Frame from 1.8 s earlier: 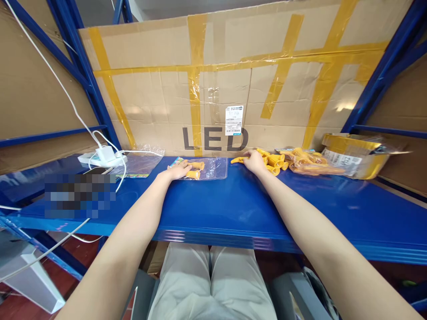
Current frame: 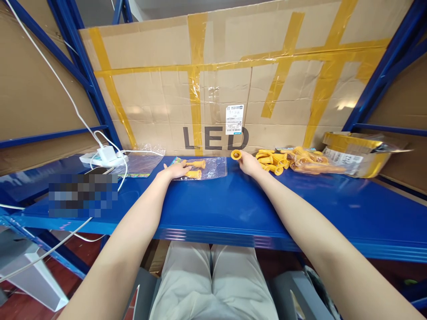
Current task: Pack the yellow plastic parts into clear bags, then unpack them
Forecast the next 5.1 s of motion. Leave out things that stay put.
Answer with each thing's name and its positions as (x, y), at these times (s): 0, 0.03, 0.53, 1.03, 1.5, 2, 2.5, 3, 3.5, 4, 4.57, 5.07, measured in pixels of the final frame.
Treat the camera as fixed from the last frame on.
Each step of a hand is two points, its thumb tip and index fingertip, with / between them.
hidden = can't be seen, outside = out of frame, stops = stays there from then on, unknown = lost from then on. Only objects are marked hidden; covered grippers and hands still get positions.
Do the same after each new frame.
yellow plastic horn-shaped part: (238, 156) (239, 155) (225, 162) (221, 166) (219, 166) (217, 166) (217, 166) (213, 169) (210, 169) stops
left hand: (192, 165)/(190, 162) (192, 165)/(191, 162) (192, 165)/(190, 162) (196, 167)/(198, 161) (202, 169)/(204, 166) (198, 163)/(199, 160) (192, 164)/(191, 163) (192, 163)/(190, 163) (189, 161)/(189, 163) (189, 160)/(190, 163) (195, 169)/(199, 170) (196, 168)/(201, 170)
right hand: (238, 158)/(235, 156) (239, 157)/(236, 154) (233, 163)/(229, 164) (228, 167)/(227, 168) (227, 167)/(226, 167) (225, 168)/(224, 168) (225, 168)/(224, 168) (223, 169)/(215, 167) (223, 172)/(214, 167) (223, 173)/(213, 166) (218, 175)/(208, 175) (215, 177)/(203, 172)

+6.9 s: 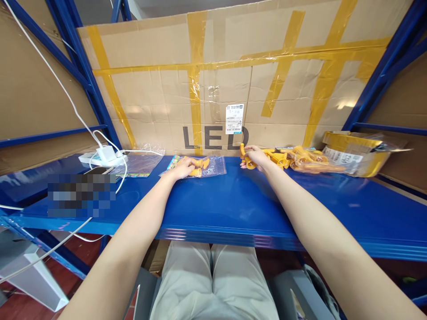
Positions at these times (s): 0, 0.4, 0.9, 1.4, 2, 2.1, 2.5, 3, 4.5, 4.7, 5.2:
yellow plastic horn-shaped part: (246, 156) (240, 153) (237, 157) (223, 167) (211, 166) (211, 166) (211, 166) (209, 166) hidden hidden hidden
yellow plastic horn-shaped part: hidden hidden hidden hidden (256, 161) (256, 161) (256, 161) (256, 161) (245, 169) (237, 166) (238, 162)
left hand: (193, 167)/(196, 167) (193, 166)/(197, 167) (193, 166)/(197, 167) (196, 167)/(200, 167) (191, 161)/(189, 163) (191, 161)/(190, 163) (193, 159)/(193, 164) (193, 159)/(194, 163) (190, 163)/(188, 164) stops
right hand: (244, 157)/(243, 148) (243, 152)/(236, 147) (241, 156)/(237, 153) (231, 167)/(229, 169) (218, 170)/(219, 171) (218, 170)/(219, 171) (222, 169)/(216, 165) (221, 173)/(219, 172) (242, 164)/(243, 162) (238, 166)/(240, 162) (244, 166)/(242, 163)

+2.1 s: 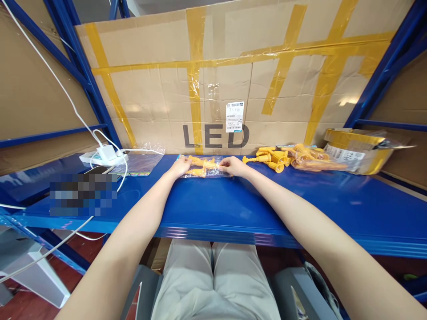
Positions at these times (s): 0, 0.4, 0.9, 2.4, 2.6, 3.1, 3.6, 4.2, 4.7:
yellow plastic horn-shaped part: (256, 159) (256, 159) (256, 159) (246, 168) (237, 164) (239, 160) (223, 165) (222, 167) (221, 168)
left hand: (191, 160)/(190, 162) (193, 157)/(194, 162) (193, 158)/(194, 162) (190, 161)/(188, 163) (190, 162)/(188, 163) (190, 163)/(188, 163) (193, 161)/(190, 163) (196, 161)/(194, 164) (200, 162)/(198, 164)
right hand: (219, 169)/(219, 170) (222, 167)/(217, 163) (222, 171)/(219, 171) (242, 162)/(244, 161) (238, 164)/(240, 160) (244, 164)/(243, 161) (229, 167)/(227, 165) (225, 170)/(226, 167) (224, 171)/(224, 170)

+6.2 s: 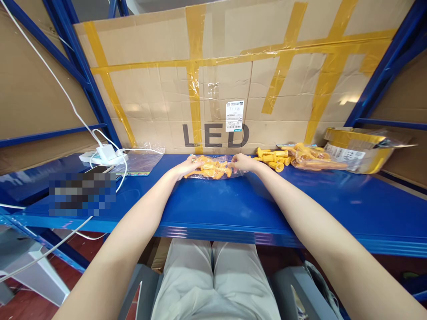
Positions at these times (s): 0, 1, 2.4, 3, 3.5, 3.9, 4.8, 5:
clear plastic bag with yellow parts: (209, 167) (209, 168) (205, 167) (202, 167) (205, 170) (211, 168) (213, 176) (210, 177)
left hand: (205, 162)/(198, 158) (205, 160)/(205, 161) (197, 159)/(192, 155) (188, 160)/(187, 155) (197, 163)/(197, 154) (197, 159)/(195, 155) (198, 162)/(197, 159) (195, 161)/(194, 163)
right hand: (228, 166)/(231, 168) (224, 165)/(225, 163) (218, 173)/(216, 164) (213, 158)/(214, 165) (230, 160)/(230, 162) (240, 154)/(241, 156) (228, 163)/(227, 163) (226, 166)/(224, 164)

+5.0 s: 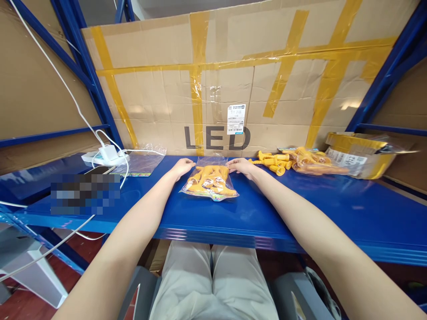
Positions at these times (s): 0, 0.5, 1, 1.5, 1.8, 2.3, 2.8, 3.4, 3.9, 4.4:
clear plastic bag with yellow parts: (211, 180) (207, 184) (207, 187) (207, 186) (208, 186) (208, 187) (208, 187) (206, 186) (207, 187) (211, 193)
left hand: (196, 163)/(195, 164) (194, 168)/(192, 168) (199, 165)/(193, 164) (195, 166)/(193, 163) (197, 166)/(194, 164) (194, 170)/(193, 167) (189, 171)/(193, 168) (186, 169)/(192, 171) (192, 162)/(198, 168) (198, 161)/(203, 167)
right hand: (227, 168)/(225, 166) (223, 168)/(225, 167) (220, 166)/(225, 168) (224, 168)/(227, 167) (224, 168)/(224, 165) (227, 170)/(226, 167) (226, 171)/(228, 168) (228, 169)/(228, 173) (220, 173)/(223, 168) (216, 173)/(217, 174)

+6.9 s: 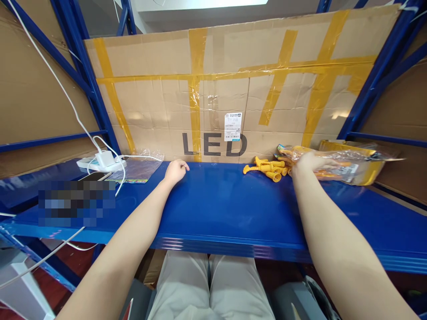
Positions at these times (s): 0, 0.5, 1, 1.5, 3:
empty clear plastic bag: (139, 167) (139, 167) (146, 168) (180, 161) (202, 173)
yellow plastic horn-shaped part: (256, 168) (256, 168) (252, 169) (251, 169) (225, 164)
left hand: (181, 169)/(189, 171) (179, 173)/(170, 167) (177, 173)/(166, 170) (195, 179)/(192, 172) (184, 171)/(186, 175)
right hand: (314, 145)/(316, 126) (269, 151)/(266, 136) (250, 173)/(246, 172) (250, 173)/(246, 171) (227, 165)/(217, 159)

